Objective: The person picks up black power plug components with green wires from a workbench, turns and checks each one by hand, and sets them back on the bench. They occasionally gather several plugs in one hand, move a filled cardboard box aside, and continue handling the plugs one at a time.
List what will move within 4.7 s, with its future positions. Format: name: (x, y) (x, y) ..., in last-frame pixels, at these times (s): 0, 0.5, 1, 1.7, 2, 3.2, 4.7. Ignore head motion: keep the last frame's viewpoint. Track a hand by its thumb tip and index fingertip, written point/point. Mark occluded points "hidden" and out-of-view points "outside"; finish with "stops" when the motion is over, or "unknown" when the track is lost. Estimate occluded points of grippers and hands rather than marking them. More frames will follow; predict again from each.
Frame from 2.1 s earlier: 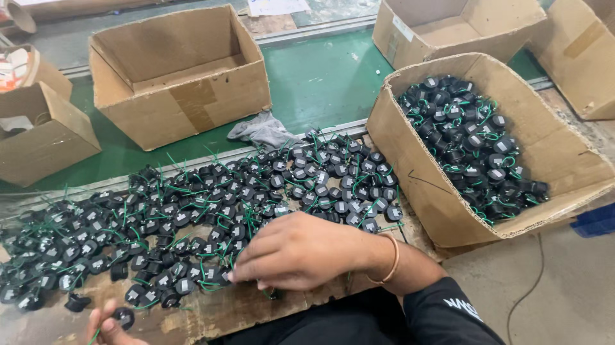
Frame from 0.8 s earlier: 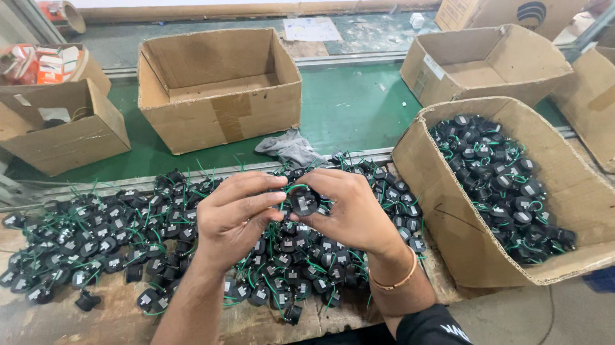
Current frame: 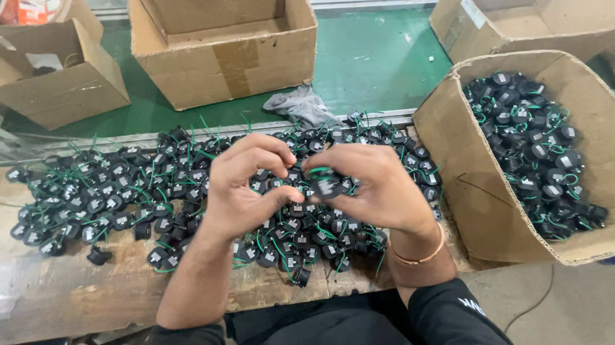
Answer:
black plug with green wire: (326, 185) (399, 146) (396, 147) (322, 182) (338, 178) (345, 176) hidden
black plug with green wire: hidden hidden (294, 178) (295, 182) (315, 183) (317, 176) (371, 144)
left hand: (303, 196)/(278, 177) (283, 192)/(283, 186) (287, 182)/(290, 175) (289, 152)/(287, 154) (272, 150)/(276, 153) (317, 165)/(298, 149) (295, 195)/(297, 189)
right hand: (316, 193)/(312, 155) (373, 145)/(370, 128) (364, 153)/(364, 130) (310, 209)/(292, 167) (319, 215)/(311, 177) (331, 185)/(321, 156) (357, 161)/(357, 119)

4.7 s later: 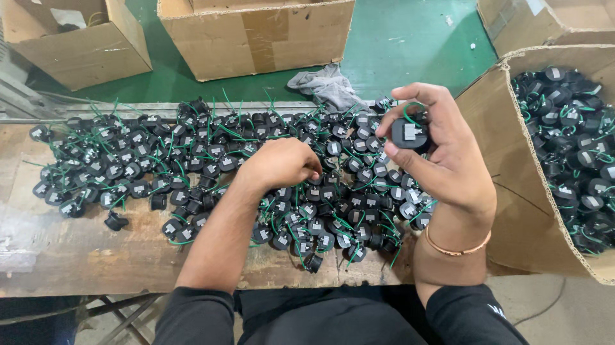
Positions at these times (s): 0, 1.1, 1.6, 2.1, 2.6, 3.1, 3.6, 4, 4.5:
black plug with green wire: hidden hidden hidden hidden (393, 124) hidden hidden hidden (387, 138)
black plug with green wire: (408, 133) (348, 138) (357, 138) (393, 116) (417, 116) hidden hidden hidden (403, 131)
black plug with green wire: hidden (309, 142) (331, 149) (362, 151) (416, 142) (332, 182) (347, 164) (347, 168) (441, 150)
black plug with green wire: hidden hidden hidden hidden hidden (303, 178) (318, 161) (316, 165) (417, 130)
left hand: (313, 179)/(315, 173) (300, 128)/(306, 115) (316, 152)/(311, 137) (321, 158)/(307, 148) (311, 155)/(311, 154) (313, 144)/(315, 132) (319, 158)/(313, 143) (318, 153)/(314, 142) (273, 170)/(270, 149)
right hand: (390, 151)/(396, 103) (316, 173)/(320, 128) (327, 167)/(332, 135) (340, 165)/(356, 138) (365, 143)/(400, 137) (303, 206)/(302, 164) (315, 182)/(318, 148) (312, 184)/(314, 151) (398, 157)/(403, 122)

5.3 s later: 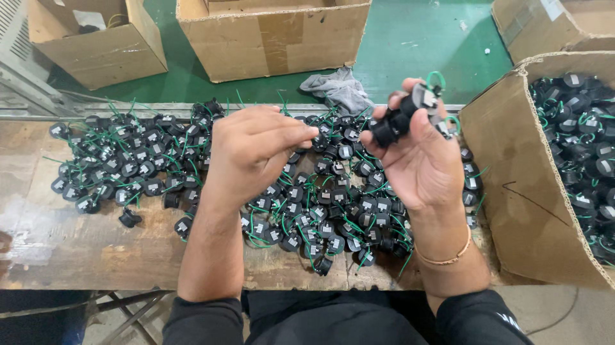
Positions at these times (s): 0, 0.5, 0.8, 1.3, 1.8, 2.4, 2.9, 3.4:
black plug with green wire: (383, 132) hidden hidden hidden (536, 121) hidden hidden hidden
black plug with green wire: (440, 127) (370, 166) (405, 147) (414, 160) (396, 146) (378, 132) (367, 149) (389, 152)
black plug with green wire: (423, 99) (343, 154) (381, 130) (390, 142) (581, 92) (358, 114) (355, 122) (392, 122)
black plug with green wire: hidden (318, 182) (349, 156) (353, 168) (344, 148) (334, 127) (322, 128) (351, 119)
black plug with green wire: hidden hidden hidden hidden hidden (319, 183) (324, 160) (342, 148)
left hand: (300, 143)/(311, 133) (308, 138)/(306, 129) (325, 160)/(327, 137) (313, 168)/(301, 146) (273, 161)/(273, 153) (327, 155)/(325, 142) (294, 124)/(298, 112) (332, 154)/(318, 136)
right hand: (426, 116)/(412, 88) (342, 183)/(324, 145) (369, 160)/(362, 121) (377, 171)/(370, 133) (596, 119)/(589, 99) (367, 127)/(347, 101) (343, 159)/(342, 104) (351, 157)/(386, 89)

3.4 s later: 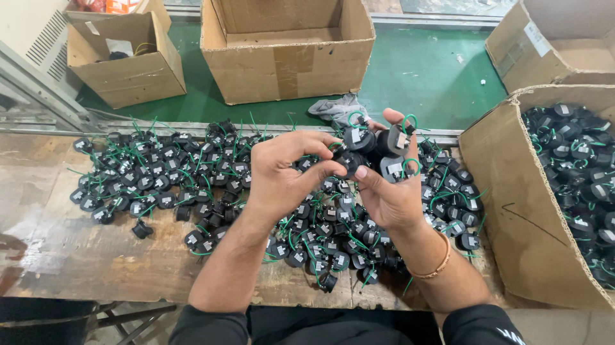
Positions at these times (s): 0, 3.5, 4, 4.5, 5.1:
black plug with green wire: hidden hidden (325, 161) (353, 190) (357, 188)
left hand: (341, 169)/(329, 153) (311, 139)/(308, 136) (324, 152)/(323, 151) (345, 166)/(357, 154) (356, 176)/(336, 159)

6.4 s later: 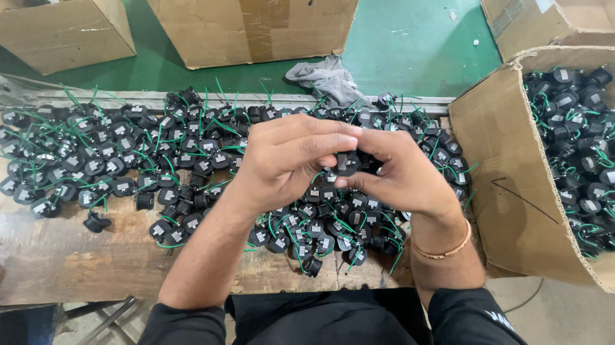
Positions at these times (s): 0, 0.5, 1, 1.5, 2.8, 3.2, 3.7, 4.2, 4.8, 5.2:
black plug with green wire: (370, 163) (367, 167) (403, 143) (399, 139) hidden hidden (405, 136) (397, 139) hidden hidden
black plug with green wire: (346, 163) (342, 168) (430, 115) (423, 126) (366, 134) (383, 127) (432, 113) hidden hidden hidden
black plug with green wire: hidden hidden hidden hidden (346, 160) (356, 158) (431, 157) (425, 157) (367, 177) (369, 166)
black plug with green wire: hidden hidden hidden hidden hidden hidden hidden (326, 139) (336, 178) (344, 153)
left hand: (340, 157)/(346, 142) (350, 159)/(322, 144) (299, 156)/(302, 151) (299, 158)/(302, 156) (347, 160)/(339, 149) (333, 150)/(340, 140) (304, 167)/(320, 164) (304, 133)/(323, 129) (338, 158)/(345, 147) (347, 165)/(334, 153)
right hand: (340, 186)/(337, 144) (335, 188)/(334, 148) (407, 128)/(422, 77) (398, 130)/(391, 117) (331, 172)/(340, 147) (337, 171)/(351, 137) (378, 156)/(417, 146) (369, 156)/(399, 142) (328, 205)/(333, 157) (327, 185)/(341, 147)

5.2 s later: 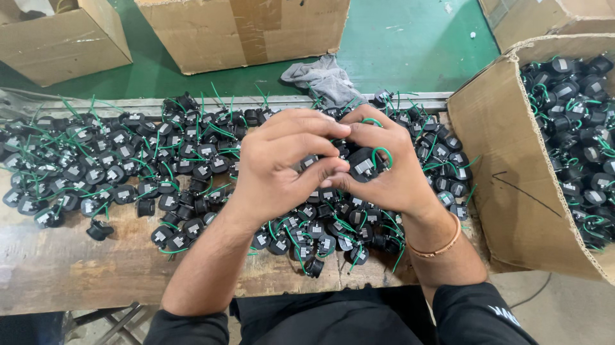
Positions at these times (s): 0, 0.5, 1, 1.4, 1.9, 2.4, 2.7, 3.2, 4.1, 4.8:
black plug with green wire: (364, 165) (364, 175) (397, 165) (432, 151) (423, 155) (444, 151) (599, 57) hidden hidden hidden
black plug with green wire: (338, 153) (334, 169) (363, 154) (398, 137) (388, 140) (408, 133) (555, 73) hidden hidden hidden
black plug with green wire: hidden hidden hidden hidden hidden hidden hidden hidden (306, 123) (329, 167)
left hand: (341, 165)/(327, 153) (340, 154)/(322, 144) (329, 153)/(311, 136) (321, 140)/(318, 138) (313, 145)/(314, 163) (313, 141)/(329, 137) (334, 140)/(327, 103) (312, 149)/(324, 156) (293, 134)/(297, 116) (328, 140)/(334, 135)
right hand: (323, 185)/(336, 147) (322, 191)/(334, 150) (343, 182)/(364, 139) (377, 165)/(393, 123) (363, 165)/(384, 129) (395, 157)/(410, 112) (612, 75)/(596, 52) outside (614, 85)/(607, 72) (327, 200)/(310, 148)

